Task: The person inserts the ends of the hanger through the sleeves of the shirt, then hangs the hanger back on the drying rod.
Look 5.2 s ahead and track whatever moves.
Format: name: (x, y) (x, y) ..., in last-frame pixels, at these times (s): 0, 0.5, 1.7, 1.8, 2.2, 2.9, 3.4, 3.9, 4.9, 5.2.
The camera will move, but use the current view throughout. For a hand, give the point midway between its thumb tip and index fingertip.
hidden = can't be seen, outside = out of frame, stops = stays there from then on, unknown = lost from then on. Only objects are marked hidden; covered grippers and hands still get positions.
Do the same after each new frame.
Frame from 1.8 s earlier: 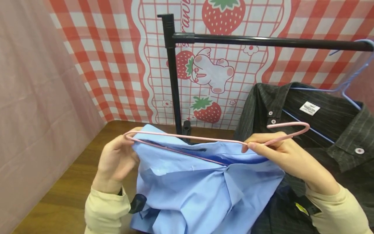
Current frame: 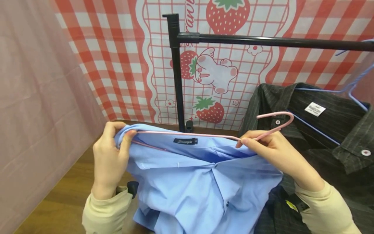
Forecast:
light blue collared shirt: (202, 185) (207, 183) (210, 194) (211, 194) (210, 194) (212, 194) (218, 186) (214, 179) (210, 180) (213, 182)
pink hanger: (231, 138) (236, 137) (222, 149) (221, 149) (227, 150) (232, 152) (218, 132) (209, 111) (212, 123) (219, 134)
left hand: (135, 129) (139, 138) (189, 144) (190, 144) (190, 148) (192, 147) (184, 139) (176, 125) (174, 128) (179, 134)
right hand: (244, 142) (250, 141) (226, 149) (225, 149) (229, 152) (242, 156) (260, 128) (272, 107) (247, 146) (252, 144)

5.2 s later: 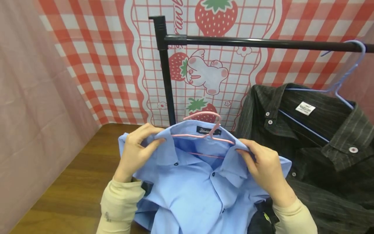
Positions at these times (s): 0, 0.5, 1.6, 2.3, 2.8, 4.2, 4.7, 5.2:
light blue collared shirt: (203, 184) (208, 187) (202, 184) (216, 184) (234, 179) (277, 170) (275, 159) (261, 143)
pink hanger: (209, 135) (217, 130) (194, 121) (219, 108) (250, 92) (311, 72) (298, 66) (284, 54)
left hand: (169, 136) (177, 134) (162, 129) (146, 130) (154, 127) (226, 166) (227, 144) (216, 123)
right hand: (242, 145) (248, 144) (270, 151) (304, 143) (332, 144) unknown

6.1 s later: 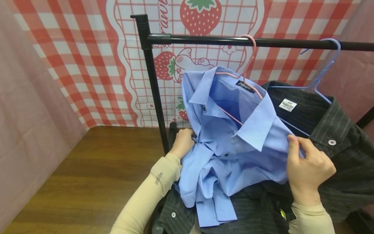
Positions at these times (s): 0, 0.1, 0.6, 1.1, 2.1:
left hand: (196, 139) (196, 142) (200, 144) (205, 159) (199, 164)
right hand: (297, 137) (299, 137) (303, 134) (307, 129) (311, 120)

